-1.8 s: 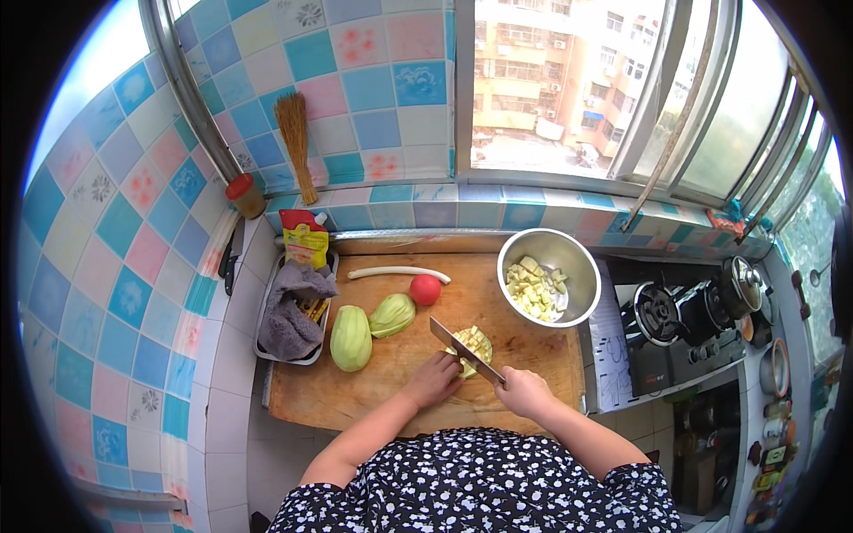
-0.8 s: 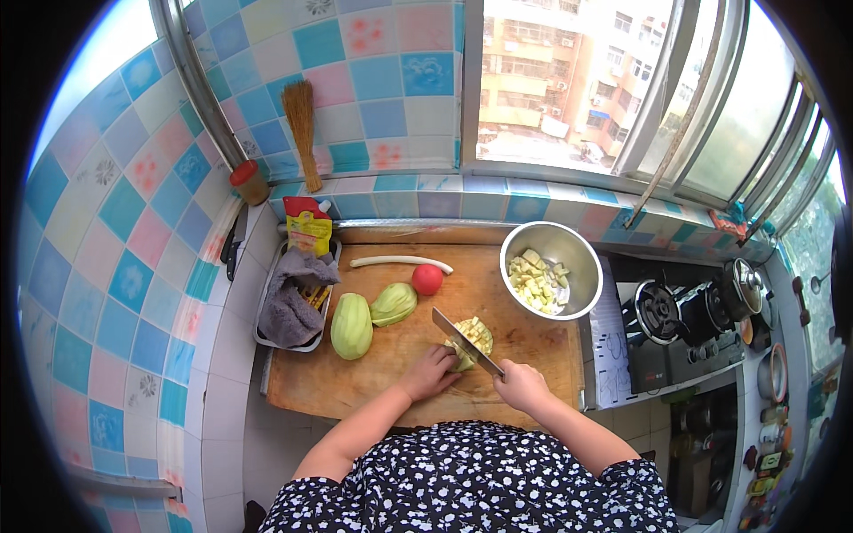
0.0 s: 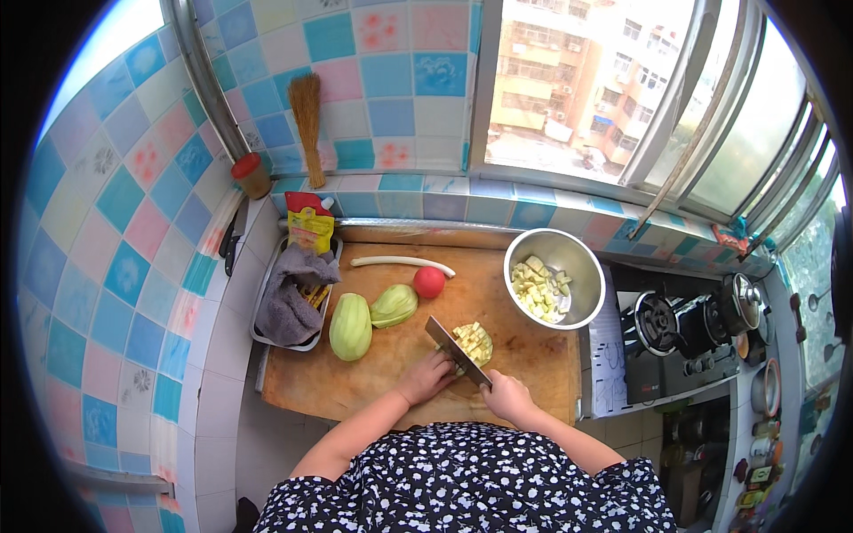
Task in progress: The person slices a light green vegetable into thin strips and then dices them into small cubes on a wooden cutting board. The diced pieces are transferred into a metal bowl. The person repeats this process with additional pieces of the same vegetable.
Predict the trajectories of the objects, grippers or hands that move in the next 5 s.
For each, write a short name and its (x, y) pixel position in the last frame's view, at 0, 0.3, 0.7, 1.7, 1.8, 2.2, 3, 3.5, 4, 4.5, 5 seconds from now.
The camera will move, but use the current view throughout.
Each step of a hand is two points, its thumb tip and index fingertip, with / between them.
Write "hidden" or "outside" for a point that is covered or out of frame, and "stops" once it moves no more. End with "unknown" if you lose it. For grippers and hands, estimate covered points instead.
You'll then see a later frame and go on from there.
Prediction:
steel cleaver with wooden handle: (461, 354) (463, 349) (460, 356) (471, 361) (478, 365) (484, 374) (529, 393) (494, 372) (473, 356) (580, 268) (587, 268)
pile of diced light green vegetable: (471, 345) (470, 345) (471, 345) (473, 339) (473, 339) (473, 339) (473, 349) (476, 347) (470, 327) (573, 241) (550, 301)
left hand: (453, 378)/(451, 371) (450, 380)/(448, 369) (446, 377)/(443, 372) (396, 340)/(400, 334) (437, 363)/(444, 349) (464, 354)/(465, 335) (471, 371)/(471, 318) (490, 362)/(483, 326) (484, 333)/(474, 306) (581, 251)/(571, 219) (584, 262)/(584, 245)
right hand: (481, 386)/(491, 386) (484, 382)/(494, 385) (482, 388)/(490, 388) (512, 381)/(517, 376) (514, 378)/(516, 375) (524, 383)/(524, 379) (532, 419)/(531, 427) (484, 391)/(481, 400) (467, 375)/(469, 384) (569, 292)/(568, 297) (581, 297)/(577, 297)

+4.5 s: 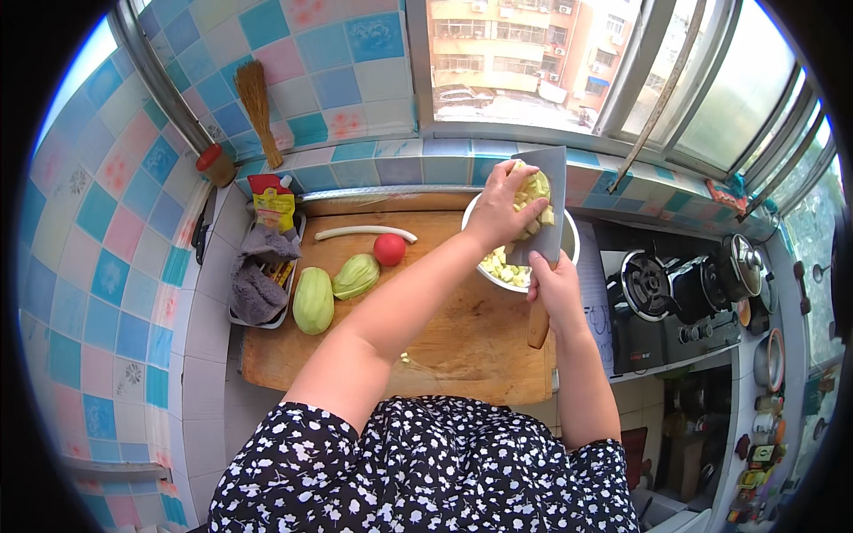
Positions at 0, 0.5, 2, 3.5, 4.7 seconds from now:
steel cleaver with wooden handle: (542, 227) (557, 227) (477, 286) (488, 339) (461, 332)
pile of diced light green vegetable: (533, 197) (516, 264) hidden hidden hidden
peeled light green vegetable half: (355, 276) (355, 276) (355, 276) (366, 272) (435, 340)
left hand: (543, 208)/(531, 174) (552, 220)/(550, 201) (409, 354)/(411, 338) (380, 289)/(361, 248) (435, 362)/(440, 343)
right hand: (531, 254)/(531, 259) (549, 258)/(547, 259) (491, 327)/(488, 317) (512, 371)/(521, 366) (499, 353)/(493, 340)

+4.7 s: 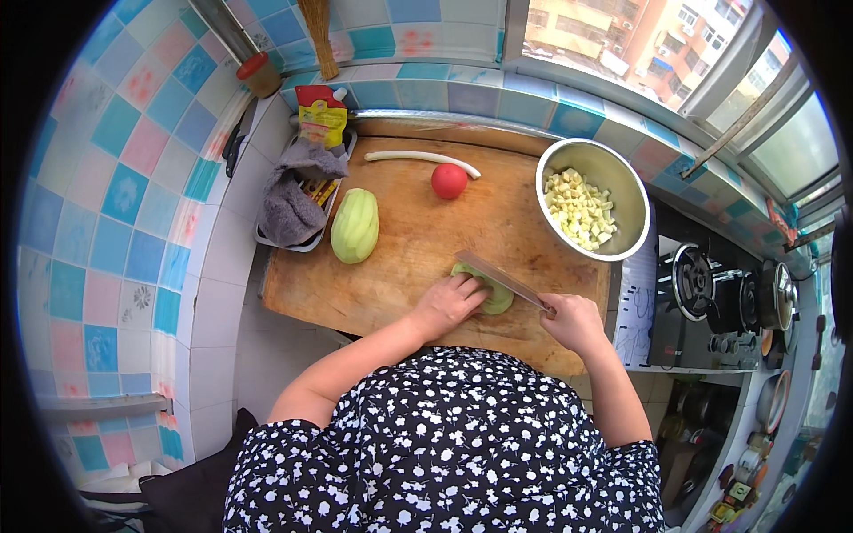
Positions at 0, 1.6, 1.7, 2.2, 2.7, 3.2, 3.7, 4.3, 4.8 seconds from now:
steel cleaver with wooden handle: (510, 284) (500, 278) (501, 278) (501, 273) (492, 275) (493, 276) (495, 276) (484, 278) (489, 271)
right hand: (547, 315)/(542, 299) (537, 305)/(536, 301) (537, 304)/(537, 301) (539, 300)/(543, 303) (530, 302)/(528, 295) (522, 303)/(523, 296) (531, 303)/(537, 307) (515, 308)/(517, 299) (525, 302)/(531, 299)

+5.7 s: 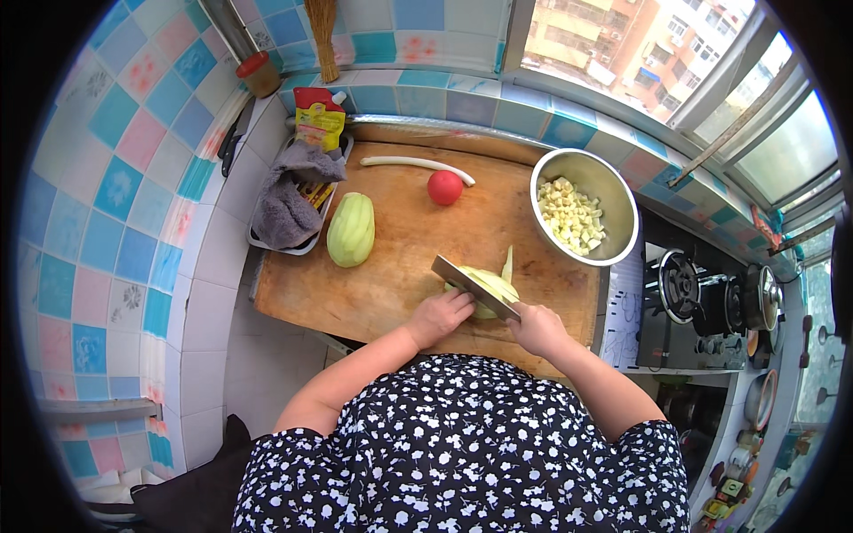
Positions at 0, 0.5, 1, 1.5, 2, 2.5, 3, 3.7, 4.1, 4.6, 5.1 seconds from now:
steel cleaver with wooden handle: (480, 290) (525, 279) (550, 289) (548, 290) (550, 291) (542, 291) (538, 293) (522, 272) (512, 263) (509, 265) (501, 257)
peeled light green vegetable half: (484, 293) (483, 293) (479, 291) (482, 298) (480, 300) (485, 298) (487, 289) (474, 265) stops
left hand: (461, 315)/(471, 306) (473, 268)/(486, 261) (487, 267)/(491, 259) (502, 305)/(519, 277) (505, 300)/(509, 283) (470, 327)/(509, 299) (485, 313)/(504, 282) (483, 288)/(477, 235) (480, 291)/(468, 237) (479, 290)/(471, 241) (467, 281)/(458, 240)
right hand: (510, 322)/(515, 318) (542, 321)/(545, 322) (558, 329)/(561, 331) (555, 331)/(559, 332) (555, 331)/(557, 334) (548, 331)/(551, 334) (545, 331)/(548, 333) (529, 312)/(535, 309) (519, 304)/(527, 301) (515, 305)/(523, 304) (510, 300)/(515, 301)

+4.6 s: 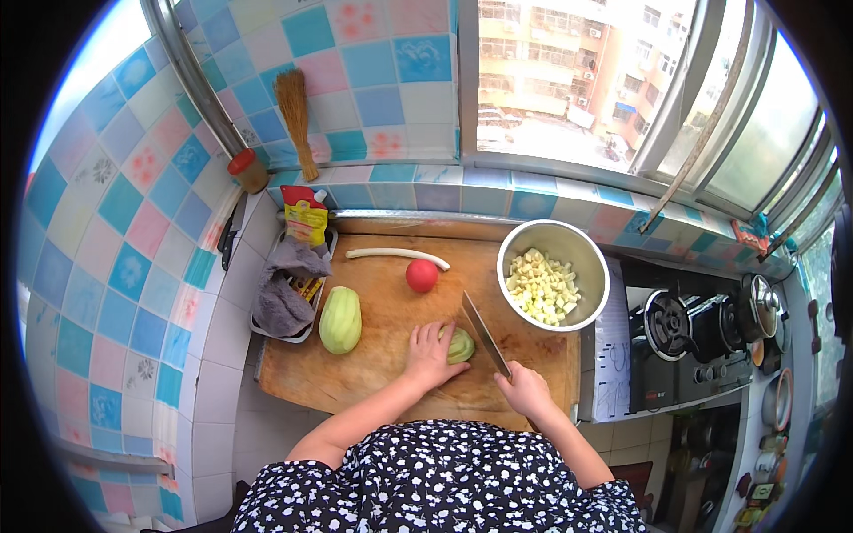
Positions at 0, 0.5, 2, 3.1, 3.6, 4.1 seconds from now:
left hand: (464, 365)/(451, 321) (451, 358)/(439, 321) (462, 367)/(452, 329) (461, 363)/(460, 337) (457, 353)/(445, 325) (451, 364)/(460, 343)

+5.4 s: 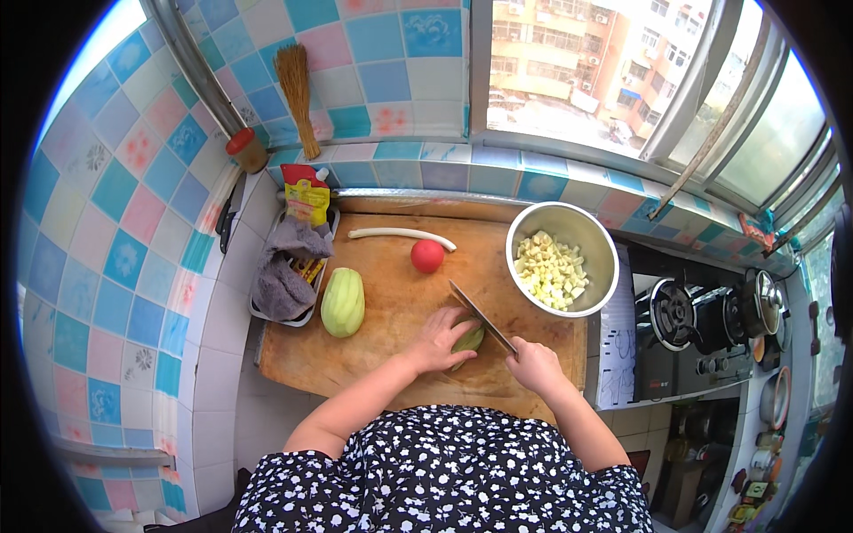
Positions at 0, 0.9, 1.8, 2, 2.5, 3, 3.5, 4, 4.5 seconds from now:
steel cleaver with wooden handle: (485, 321) (480, 329) (477, 331) (476, 329) (474, 330) (473, 329) (470, 326) stops
left hand: (470, 353)/(475, 322) (470, 352)/(471, 327) (469, 356)/(465, 331) (470, 357)/(465, 333) (471, 357)/(466, 333) (472, 354)/(467, 329) (470, 356)/(468, 336) stops
right hand: (510, 356)/(514, 354) (506, 359)/(511, 357) (506, 360)/(512, 360) (506, 360)/(511, 359) (503, 356)/(509, 356) (496, 357)/(505, 360) (498, 356)/(508, 361) (495, 352)/(503, 356) (486, 353)/(495, 356)

